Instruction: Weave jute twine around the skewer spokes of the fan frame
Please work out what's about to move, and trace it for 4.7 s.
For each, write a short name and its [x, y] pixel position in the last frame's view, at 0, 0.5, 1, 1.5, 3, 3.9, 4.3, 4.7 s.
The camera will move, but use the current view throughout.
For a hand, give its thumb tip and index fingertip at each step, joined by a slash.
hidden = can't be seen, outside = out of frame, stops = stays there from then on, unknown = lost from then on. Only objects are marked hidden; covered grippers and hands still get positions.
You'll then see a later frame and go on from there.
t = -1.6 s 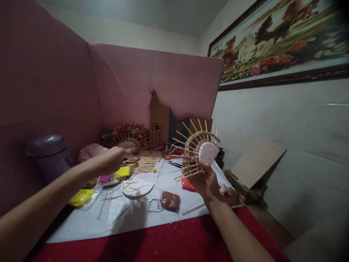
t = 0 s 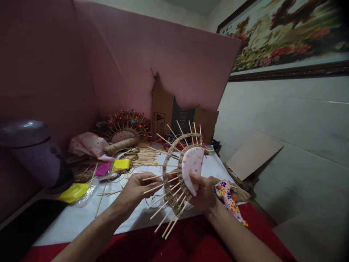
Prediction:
semicircular skewer fan frame with polka-dot center: [184, 173] [184, 172] [182, 170] [183, 172] [179, 178] [174, 183] [176, 188] [173, 189]
thin jute twine strand: [160, 180] [157, 181] [159, 180] [157, 184] [156, 181] [151, 185] [147, 191] [149, 181]
left hand: [164, 183]/[163, 187] [154, 176]/[147, 184] [155, 176]/[154, 176] [153, 174]/[148, 180] [152, 174]/[149, 179] [149, 174]/[143, 177] [145, 174]/[138, 181] [151, 172]/[140, 181]
right hand: [189, 174]/[181, 176] [189, 176]/[180, 177] [187, 176]/[177, 175] [191, 180]/[179, 181] [191, 187]/[178, 188] [187, 193]/[173, 195] [192, 200]/[175, 193] [190, 201]/[173, 195]

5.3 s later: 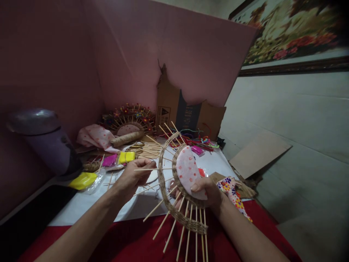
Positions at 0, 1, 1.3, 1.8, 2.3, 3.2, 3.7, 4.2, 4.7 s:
thin jute twine strand: [156, 171] [148, 170] [151, 168] [155, 166] [157, 149] [157, 153] stops
left hand: [157, 164]/[148, 172] [142, 156]/[139, 162] [146, 158]/[144, 161] [151, 166]/[152, 166] [156, 144]/[154, 146] [156, 153]/[155, 154] [157, 162]/[155, 157] [155, 161]/[154, 157] [153, 160]/[158, 155]
right hand: [195, 189]/[178, 190] [194, 195]/[177, 186] [191, 189]/[176, 187] [190, 189]/[175, 188] [192, 191]/[177, 187] [194, 195]/[176, 188] [193, 192]/[174, 187] [189, 184]/[173, 189] [189, 175]/[174, 187]

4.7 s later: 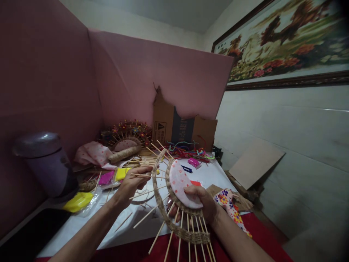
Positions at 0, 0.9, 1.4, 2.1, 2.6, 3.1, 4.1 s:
semicircular skewer fan frame with polka-dot center: [174, 194] [174, 194] [187, 228] [191, 236] [190, 239] stops
thin jute twine strand: [153, 170] [152, 171] [169, 189] [170, 196] [169, 192] [168, 182] [171, 180]
left hand: [151, 176]/[156, 171] [148, 168]/[137, 183] [168, 187]/[154, 201] [170, 198]/[171, 200] [169, 188]/[165, 194] [169, 173]/[162, 177] [177, 169]/[173, 173]
right hand: [186, 189]/[172, 203] [187, 189]/[172, 203] [183, 188]/[175, 188] [180, 195]/[174, 193] [179, 198]/[172, 196] [178, 200]/[173, 200] [178, 201]/[172, 198]

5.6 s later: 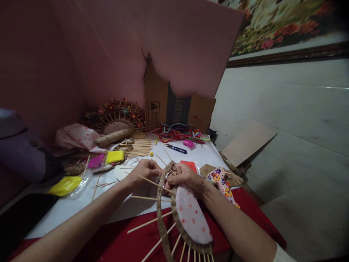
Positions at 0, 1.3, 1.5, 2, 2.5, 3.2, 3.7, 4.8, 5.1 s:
thin jute twine strand: [162, 172] [168, 161] [170, 160] [170, 170] [163, 164] [159, 163] [162, 168] [155, 178] [155, 176]
left hand: [163, 172]/[160, 173] [171, 157]/[165, 158] [175, 155]/[169, 155] [171, 167]/[167, 168] [155, 164]/[159, 167] [151, 162]/[153, 165] [157, 182]/[164, 167] [150, 178]/[155, 176] [151, 178]/[156, 176]
right hand: [171, 182]/[163, 176] [168, 186]/[160, 179] [168, 186]/[161, 180] [167, 188]/[162, 180] [169, 185]/[161, 178] [171, 188]/[164, 180] [169, 190]/[156, 176] [166, 188]/[161, 175] [166, 186]/[160, 172]

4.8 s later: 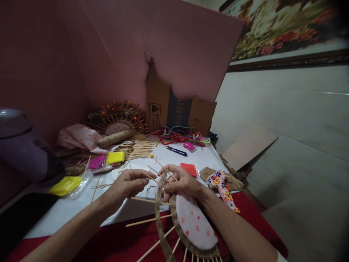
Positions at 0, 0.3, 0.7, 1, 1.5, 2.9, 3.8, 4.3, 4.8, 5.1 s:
thin jute twine strand: [155, 180] [156, 178] [157, 173] [158, 173] [156, 174] [156, 172] [151, 169] [156, 174] [157, 182] [156, 181]
left hand: [150, 180]/[155, 178] [151, 180]/[156, 178] [150, 175]/[156, 176] [151, 173]/[156, 177] [150, 173]/[153, 182] [150, 173]/[150, 182] [142, 173]/[144, 171] [148, 182]/[152, 181] [151, 186]/[156, 185] [151, 186]/[156, 185]
right hand: [166, 190]/[161, 176] [166, 188]/[161, 174] [166, 181]/[161, 175] [168, 169]/[166, 168] [169, 169]/[169, 161] [168, 177]/[167, 163] [165, 180]/[166, 164] stops

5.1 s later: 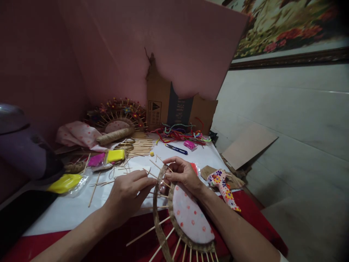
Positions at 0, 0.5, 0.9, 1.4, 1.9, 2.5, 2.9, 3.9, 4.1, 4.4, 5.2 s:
semicircular skewer fan frame with polka-dot center: [178, 215] [179, 215] [179, 213] [179, 213] [179, 213] [180, 215] [180, 213] [179, 210] [178, 209] [178, 209] [180, 207]
thin jute twine strand: [157, 180] [156, 177] [154, 178] [154, 176] [155, 178] [150, 176] [154, 183] [153, 183] [152, 180] [155, 185] [155, 183]
left hand: [152, 184]/[157, 184] [150, 182]/[153, 183] [148, 181]/[150, 183] [146, 182]/[151, 181] [146, 182]/[153, 181] [141, 165]/[149, 180] [141, 166]/[158, 183] [150, 181]/[152, 185] [148, 181]/[151, 181] [151, 187]/[154, 190] [150, 187]/[156, 188]
right hand: [167, 176]/[166, 164] [167, 175]/[166, 164] [169, 172]/[169, 159] [168, 172]/[167, 160] [168, 172]/[167, 160] [169, 172]/[167, 159] [171, 170]/[169, 158] [173, 166]/[172, 156] [173, 165]/[172, 155] [173, 165]/[172, 155] [180, 160]/[179, 149]

